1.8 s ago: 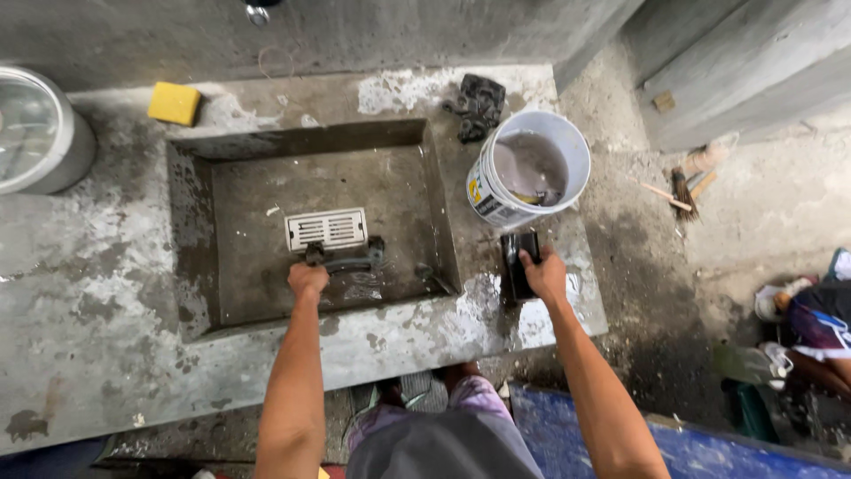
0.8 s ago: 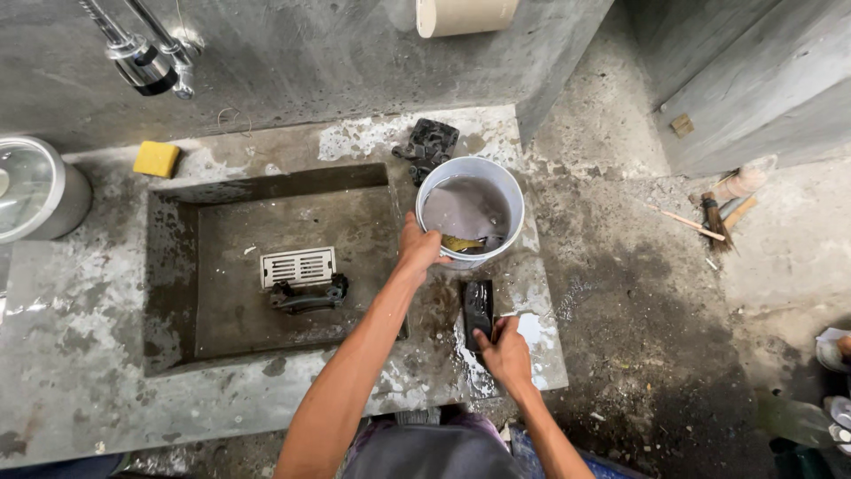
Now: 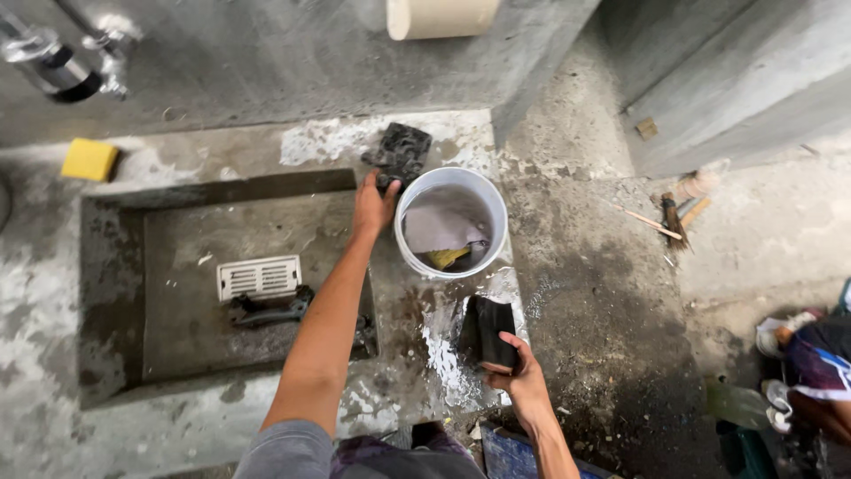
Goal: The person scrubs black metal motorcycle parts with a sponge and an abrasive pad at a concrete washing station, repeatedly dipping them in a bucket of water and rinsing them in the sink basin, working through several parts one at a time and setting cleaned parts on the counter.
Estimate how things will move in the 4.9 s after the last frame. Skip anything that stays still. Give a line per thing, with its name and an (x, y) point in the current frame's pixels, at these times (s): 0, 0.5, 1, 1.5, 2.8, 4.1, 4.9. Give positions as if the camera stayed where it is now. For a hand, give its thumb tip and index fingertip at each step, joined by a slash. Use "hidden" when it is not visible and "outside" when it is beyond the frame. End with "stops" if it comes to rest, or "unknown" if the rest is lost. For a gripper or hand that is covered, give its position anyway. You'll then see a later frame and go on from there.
black brake caliper body: (400, 153) (387, 168) (385, 179) (385, 180) (355, 217) (345, 227) (357, 231)
black sandpaper sheet with yellow backing: (492, 331) (472, 317) (458, 323) stops
small yellow sanding block: (496, 366) (476, 360) (454, 354) stops
left hand: (405, 169)/(376, 152) (373, 169)/(361, 169) (378, 167)/(351, 163) (393, 177)/(372, 183) (342, 200)/(365, 209) (340, 204)/(351, 221) (350, 233)/(354, 235)
right hand: (490, 383)/(501, 340) (476, 351)/(477, 323) (487, 379)/(491, 346) (492, 367)/(489, 354) (464, 192)/(464, 203) (415, 177)/(393, 173) (410, 192)/(402, 188)

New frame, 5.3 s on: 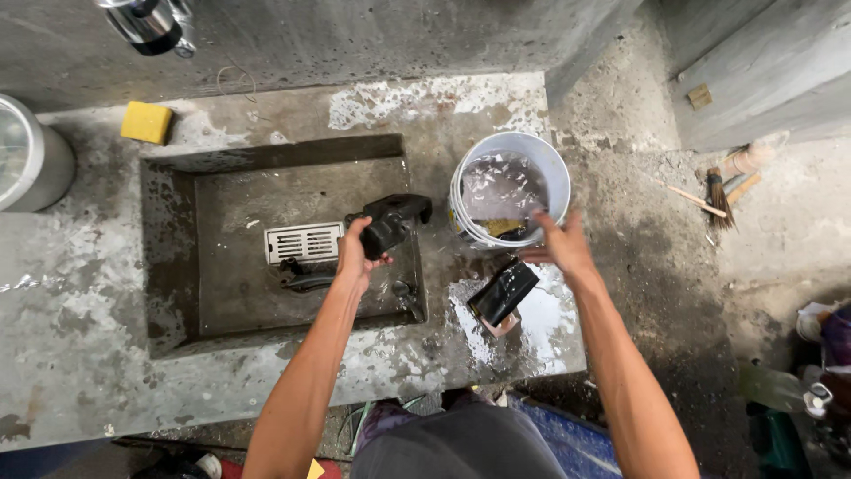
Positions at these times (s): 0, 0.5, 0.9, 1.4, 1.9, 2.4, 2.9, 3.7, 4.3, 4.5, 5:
white plastic bucket: (509, 190) (505, 161) stops
black brake caliper body: (388, 224) (410, 253) (438, 270) (447, 282) (451, 285) (456, 310) stops
black sandpaper sheet with yellow backing: (503, 291) (503, 291) (502, 290) (510, 294) (518, 295) (529, 256) (465, 255) (445, 253) (457, 273) (464, 274) (479, 274)
small yellow sanding block: (499, 321) (499, 321) hidden hidden hidden (539, 272) (489, 260) (487, 241) (474, 225) (475, 232) (486, 240)
left hand: (368, 216)/(379, 228) (373, 259)/(412, 260) (411, 287)/(450, 280) (427, 301)/(458, 291) (439, 316)/(474, 304) (434, 280)/(455, 280) (458, 220)/(459, 219) (430, 220)/(433, 222) (450, 240)/(449, 216) (454, 243)/(450, 222) (465, 255)/(463, 236)
right hand: (540, 213)/(565, 201) (550, 170)/(526, 180) (480, 326)/(496, 289) (497, 332)/(502, 301) (515, 331)/(517, 303) (559, 260)/(558, 255) (511, 236)/(492, 241) (494, 223)/(494, 211) (479, 234)/(470, 215) (493, 233)/(467, 221) (479, 244)/(485, 223)

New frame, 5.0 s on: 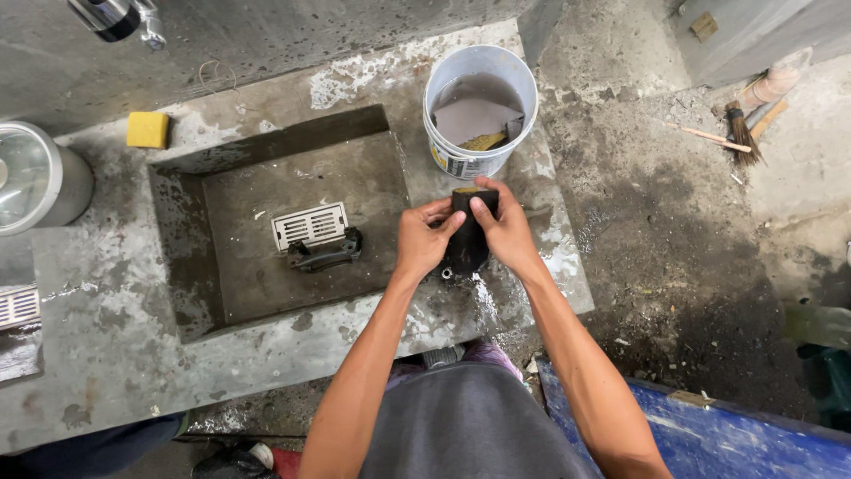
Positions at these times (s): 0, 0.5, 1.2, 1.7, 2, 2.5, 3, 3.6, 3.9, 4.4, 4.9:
black brake caliper body: (453, 266) (453, 266) (453, 266) (453, 266) (452, 236) (450, 241) (448, 240) (461, 223) (470, 226) stops
black sandpaper sheet with yellow backing: (471, 226) (468, 229) (476, 231) (492, 224) (526, 242) (515, 263) (516, 270) (493, 267) (491, 255) stops
small yellow sanding block: (472, 192) (466, 194) hidden hidden hidden (502, 237) (501, 243) (495, 242) (492, 241) (487, 240) hidden
left hand: (463, 216)/(458, 198) (462, 214)/(450, 203) (465, 217)/(455, 200) (466, 212)/(459, 200) (456, 255)/(423, 225) (463, 272)/(420, 248) (448, 267)/(422, 237) (472, 241)/(470, 219) (482, 239)/(482, 212) (476, 242)/(477, 216) (481, 240)/(486, 219)
right hand: (473, 202)/(477, 181) (486, 197)/(493, 199) (493, 207)/(497, 191) (484, 204)/(489, 203) (517, 218)/(522, 226) (505, 248)/(519, 241) (505, 253)/(517, 242) (482, 252)/(495, 236) (483, 251)/(490, 226) stops

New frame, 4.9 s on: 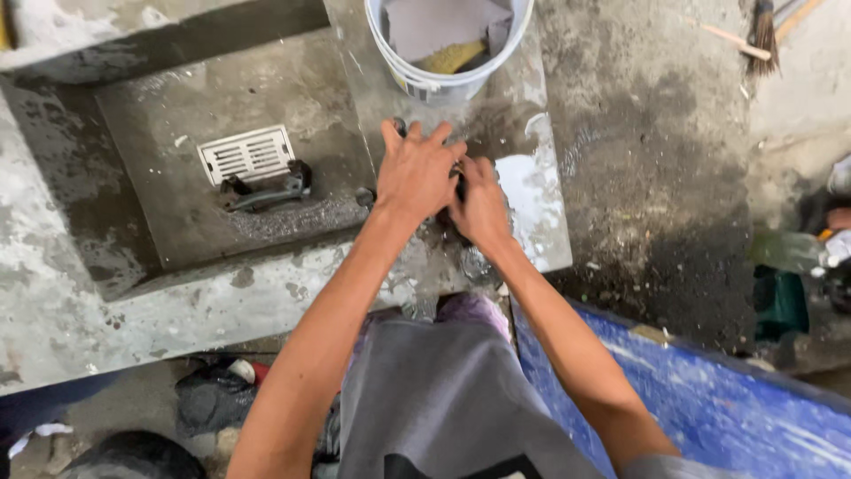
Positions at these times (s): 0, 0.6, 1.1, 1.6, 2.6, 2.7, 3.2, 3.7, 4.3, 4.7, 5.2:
black sandpaper sheet with yellow backing: (459, 197) (474, 206) (473, 190) (466, 193) (458, 213) (457, 208) (453, 210) (456, 216) (490, 197) (472, 203) (465, 209)
right hand: (453, 184)/(463, 154) (462, 182)/(471, 173) (466, 179)/(472, 160) (457, 182)/(465, 165) (451, 191)/(467, 162) (445, 193)/(461, 161) (448, 191)/(463, 161) (451, 202)/(470, 170) (479, 176)/(493, 159) (458, 189)/(470, 160) (455, 185)/(474, 152)

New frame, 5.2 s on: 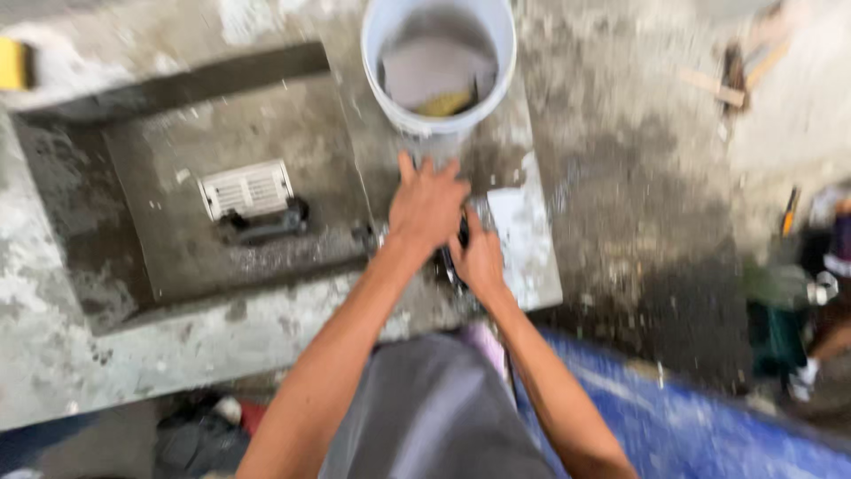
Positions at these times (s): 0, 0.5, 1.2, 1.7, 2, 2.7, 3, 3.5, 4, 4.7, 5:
black brake caliper body: (447, 208) (449, 206) (403, 203) (406, 229) (433, 255) (431, 259) (429, 259) (425, 261) (431, 257) (432, 258) (419, 262)
black sandpaper sheet with yellow backing: (459, 243) (454, 244) (494, 238) (495, 245) (502, 252) (516, 252) (515, 253) (508, 272) (473, 277) (487, 278) (496, 276)
small yellow sanding block: hidden hidden hidden hidden hidden hidden hidden hidden (470, 266) (497, 263) (487, 242)
left hand: (454, 210)/(458, 197) (457, 210)/(463, 200) (416, 196)/(415, 187) (405, 221)/(407, 209) (421, 262)/(424, 250) (432, 275)/(425, 247) (444, 292)/(396, 249) (433, 289)/(399, 248) (444, 286)/(409, 242) (461, 282)/(429, 244) (452, 281)/(412, 236)
right hand: (448, 220)/(467, 189) (448, 220)/(462, 197) (490, 213)/(513, 207) (499, 226)/(495, 216) (494, 223)/(495, 219) (509, 223)/(510, 216) (510, 224)/(514, 220) (491, 262)/(506, 248) (474, 284)/(483, 273) (490, 277)/(507, 252) (494, 268)/(510, 256)

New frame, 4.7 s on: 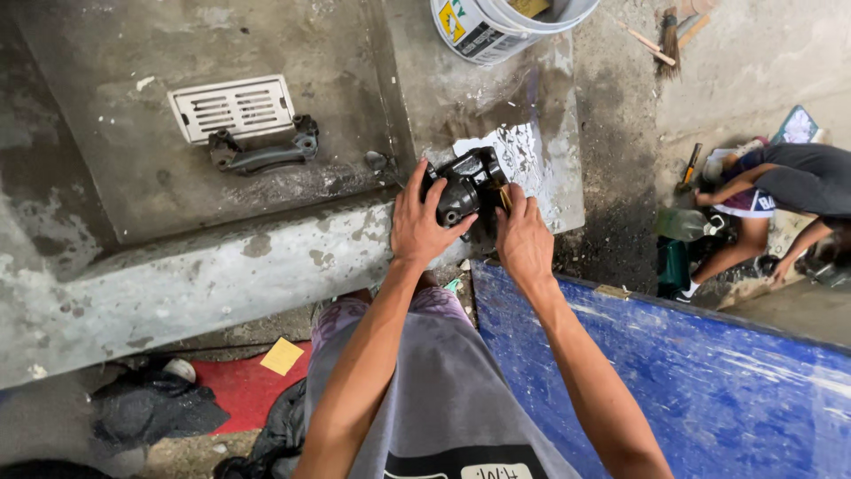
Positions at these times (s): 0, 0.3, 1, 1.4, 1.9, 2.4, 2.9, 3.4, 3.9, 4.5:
black brake caliper body: (464, 188) (460, 189) (485, 186) stops
black sandpaper sheet with yellow backing: (495, 213) (509, 210) (507, 199) (512, 194) (519, 201) (506, 191) (503, 199) (509, 187) (521, 225) (503, 219)
small yellow sanding block: (505, 198) (501, 176) (502, 150) (547, 167) (549, 179) (534, 190) (532, 194) (530, 194) (530, 204) (506, 211)
left hand: (471, 217)/(441, 179) (468, 215)/(430, 168) (507, 181)/(501, 154) (505, 178)/(511, 137) (502, 176)/(498, 130) (513, 192)/(496, 168) (504, 199)/(502, 172) (510, 200)/(507, 174) (503, 203)/(503, 186) (479, 213)/(476, 197)
right hand: (499, 212)/(516, 187) (508, 202)/(522, 190) (533, 181)/(533, 145) (535, 181)/(541, 151) (539, 175)/(553, 155) (528, 188)/(543, 166) (529, 193)/(545, 162) (530, 192)/(537, 170) (531, 204)/(554, 156) (487, 231)/(515, 188)

